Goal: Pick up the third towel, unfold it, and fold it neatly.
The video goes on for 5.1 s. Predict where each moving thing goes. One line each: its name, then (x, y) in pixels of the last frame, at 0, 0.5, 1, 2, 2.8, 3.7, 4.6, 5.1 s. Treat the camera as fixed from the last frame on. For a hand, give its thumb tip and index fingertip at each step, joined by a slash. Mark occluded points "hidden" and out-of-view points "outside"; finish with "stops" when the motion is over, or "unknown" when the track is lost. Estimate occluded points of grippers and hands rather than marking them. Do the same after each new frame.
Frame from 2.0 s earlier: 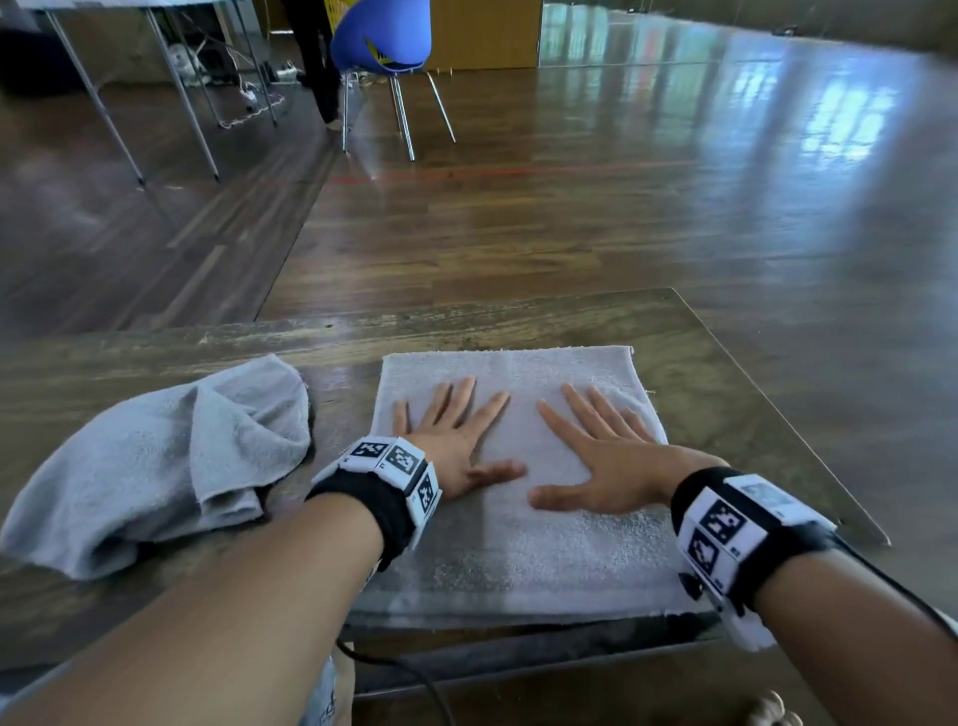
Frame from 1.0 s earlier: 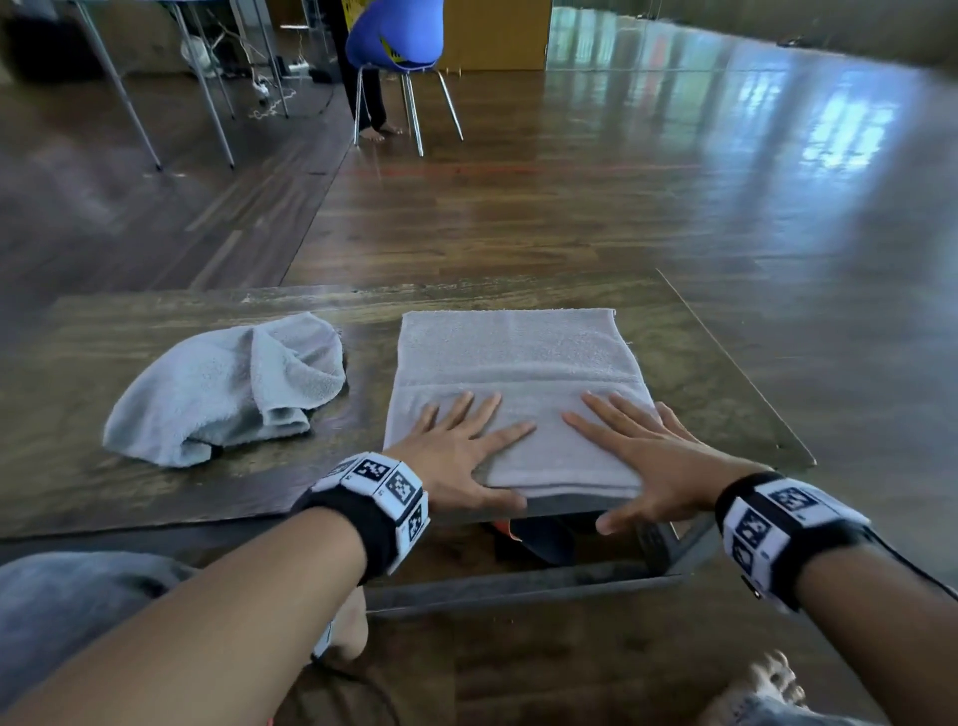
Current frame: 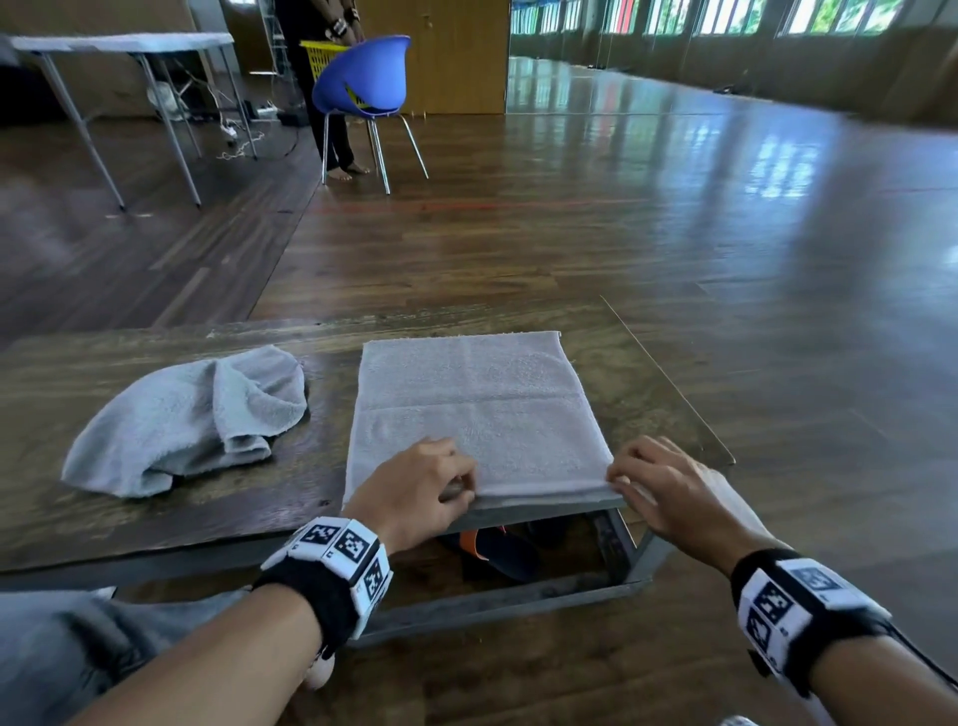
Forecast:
light grey towel with checkered stripe: (474, 415) (475, 413) (476, 401) (460, 425) (463, 389) (480, 431) (488, 427) (487, 369)
left hand: (479, 490)/(475, 488) (463, 502)/(467, 491) (411, 485)/(406, 477) (336, 497)/(347, 487) (331, 389)/(328, 384) (355, 412)/(354, 417) (387, 383)/(387, 381) (374, 325)/(385, 322)
right hand: (616, 487)/(612, 481) (615, 480)/(602, 468) (616, 445)/(613, 436) (584, 539)/(572, 498) (612, 383)/(595, 371) (595, 383)/(594, 393) (585, 390)/(586, 385) (600, 322)/(597, 314)

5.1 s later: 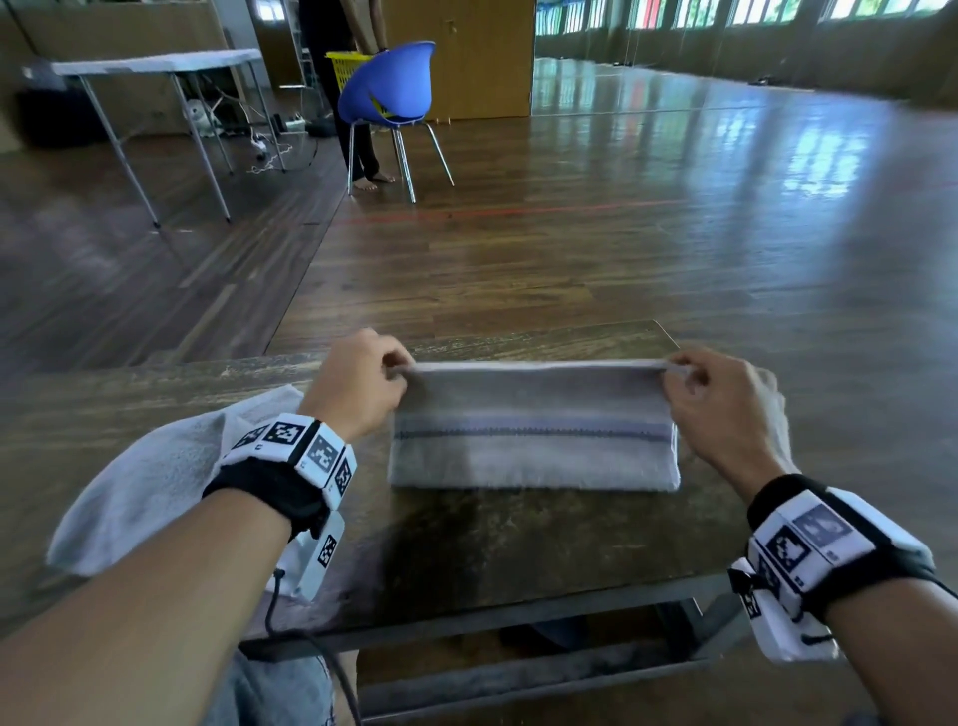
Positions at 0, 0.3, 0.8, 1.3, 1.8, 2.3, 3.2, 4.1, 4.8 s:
light grey towel with checkered stripe: (533, 427) (531, 384) (523, 426) (528, 427) (523, 433) (531, 465) (525, 512) stops
left hand: (400, 374)/(413, 369) (398, 410)/(398, 388) (408, 442)/(378, 459) (398, 442)/(370, 446) (481, 476)/(469, 463) (490, 504)/(499, 459) (499, 497)/(496, 449) (472, 498)/(443, 443) (460, 499)/(427, 443)
right hand: (674, 371)/(668, 359) (666, 415)/(659, 395) (651, 447)/(680, 469) (672, 459)/(703, 473) (580, 465)/(580, 468) (524, 517)/(510, 470) (511, 505)/(521, 450) (572, 497)/(616, 443) (619, 486)/(656, 450)

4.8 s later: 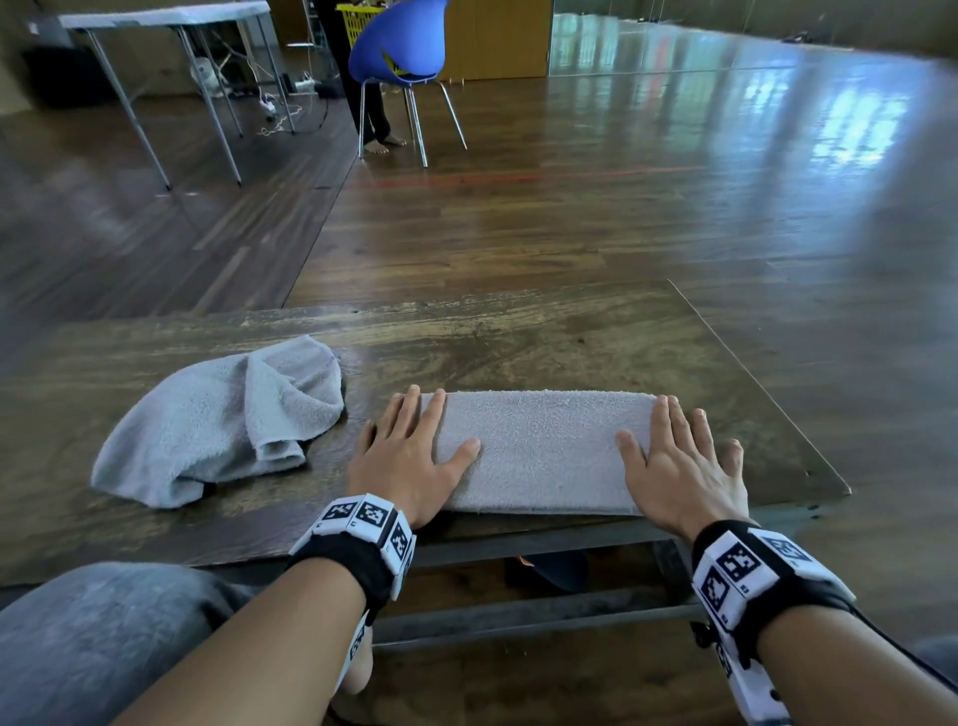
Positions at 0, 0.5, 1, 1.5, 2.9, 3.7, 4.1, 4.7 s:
light grey towel with checkered stripe: (545, 451) (545, 451) (530, 430) (536, 431) (547, 444) (549, 439) (520, 445) (513, 435)
left hand: (473, 439)/(441, 388) (518, 445)/(503, 396) (487, 431)/(451, 387) (477, 427)/(460, 440) (491, 415)/(481, 455) (494, 417)/(478, 417) (540, 450)/(515, 427) (573, 479)/(567, 486)
right hand: (627, 431)/(664, 400) (536, 453)/(542, 408) (513, 466)/(508, 438) (587, 485)/(567, 422) (591, 411)/(593, 414) (586, 412)/(571, 372) (592, 453)/(584, 462) (580, 486)/(579, 483)

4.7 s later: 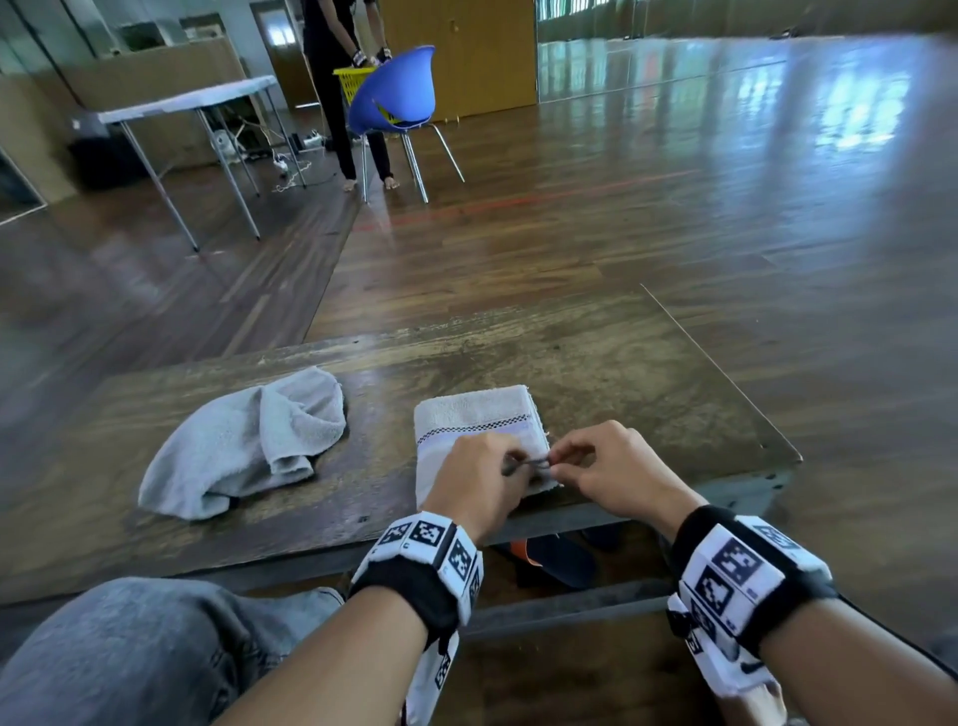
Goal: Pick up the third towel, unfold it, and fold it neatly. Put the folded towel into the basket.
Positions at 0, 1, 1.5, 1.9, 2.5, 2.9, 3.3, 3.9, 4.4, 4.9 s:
light grey towel with checkered stripe: (479, 430) (485, 428) (484, 422) (488, 422) (494, 436) (483, 431) (483, 431) (484, 427) (346, 339) outside
left hand: (538, 465)/(535, 472) (556, 460)/(548, 454) (531, 429)/(529, 438) (551, 450)/(550, 448) (481, 438)/(514, 425) (485, 431)/(481, 397) (474, 425)/(462, 392) (464, 420)/(438, 422) (335, 308)/(340, 294) outside
right hand: (548, 472)/(546, 469) (560, 444)/(557, 466) (533, 435)/(555, 464) (552, 449)/(570, 468) (544, 456)/(520, 432) (484, 427)/(489, 395) (489, 425)/(515, 383) (503, 417)/(555, 388) (401, 347)/(438, 338) (1, 355)/(73, 325)

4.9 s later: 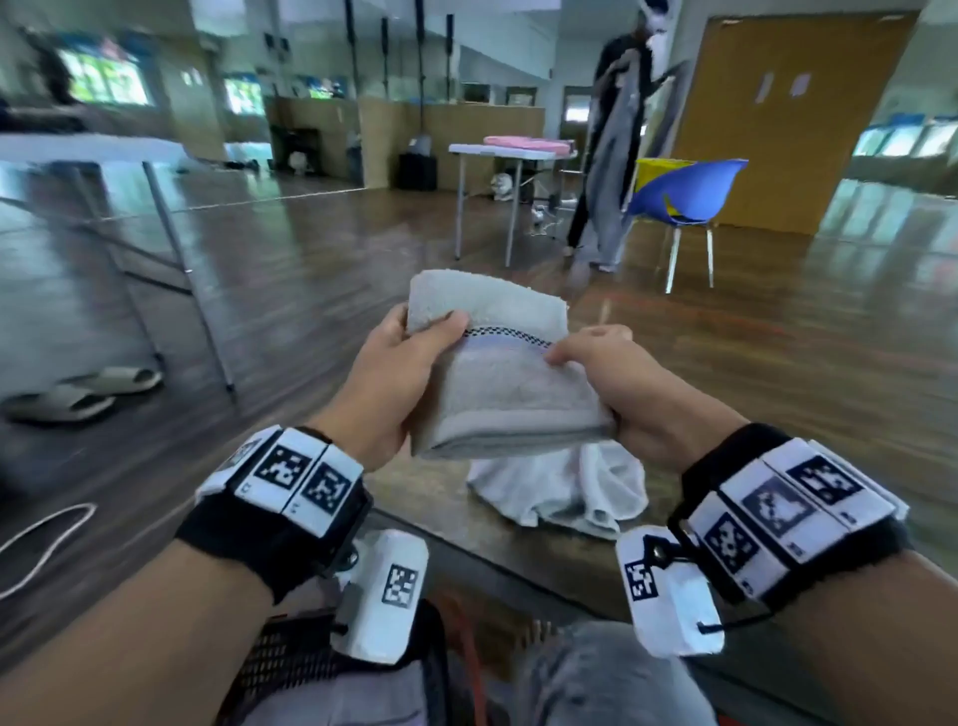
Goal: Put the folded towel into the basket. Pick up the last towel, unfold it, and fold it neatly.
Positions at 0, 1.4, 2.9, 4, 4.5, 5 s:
light grey towel with checkered stripe: (498, 368) (369, 710) (432, 668) hidden hidden hidden
light grey towel with checkered stripe: (557, 486) (557, 486) (568, 470) (727, 567) (733, 522) (839, 553)
left hand: (467, 319)/(460, 313) outside/(347, 701) (541, 437)/(526, 457) (847, 477)/(784, 463) (803, 413)/(844, 421) outside/(945, 421)
right hand: (543, 350)/(569, 341) (377, 701)/(394, 677) (605, 508)/(610, 509) (920, 481)/(918, 498) (876, 505)/(916, 472) outside

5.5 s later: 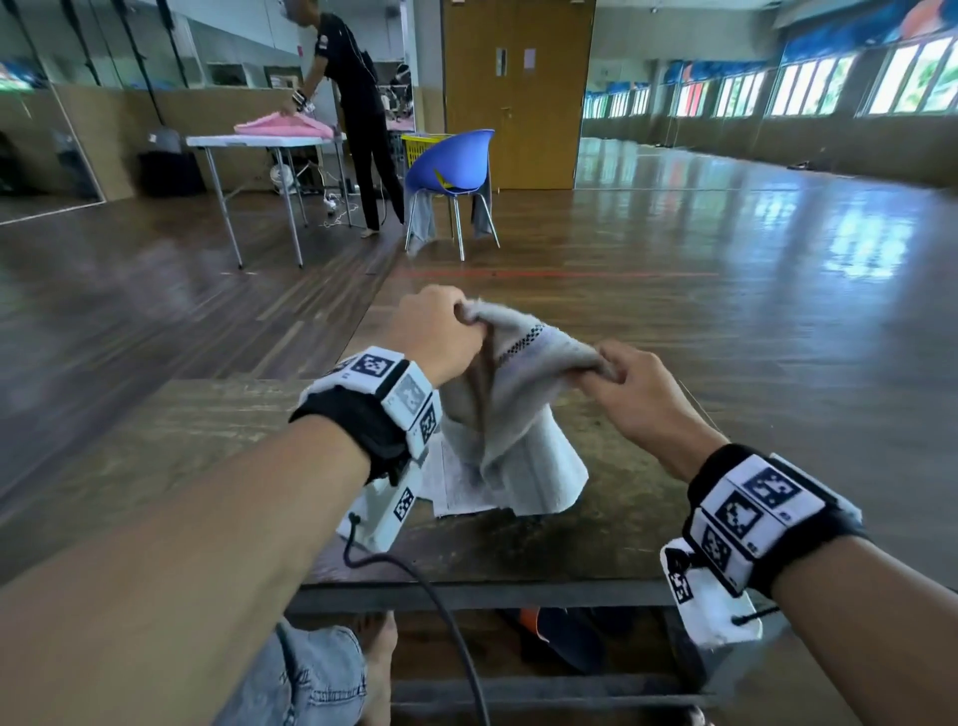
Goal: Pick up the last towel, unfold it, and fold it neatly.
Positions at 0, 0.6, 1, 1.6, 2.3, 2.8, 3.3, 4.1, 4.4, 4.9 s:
light grey towel with checkered stripe: (509, 407) (512, 453) (505, 448) (489, 459) (489, 499) (487, 405) (490, 325) (485, 392) (497, 413) (508, 503)
left hand: (475, 324)/(470, 331) (536, 344)/(498, 375) (487, 337)/(482, 375) (498, 369)/(504, 361) (439, 446)/(401, 452) (451, 380)/(445, 390) (429, 291)/(425, 297) (398, 413)/(383, 423) (389, 392)/(377, 407) (399, 487)/(387, 504)
right hand: (575, 374)/(582, 383) (544, 350)/(549, 363) (525, 380)/(522, 388) (497, 359)/(482, 364) (551, 451)/(579, 476) (498, 358)/(520, 378) (550, 295)/(552, 313) (576, 397)/(568, 410) (598, 400)/(632, 438) (622, 488)/(647, 532)

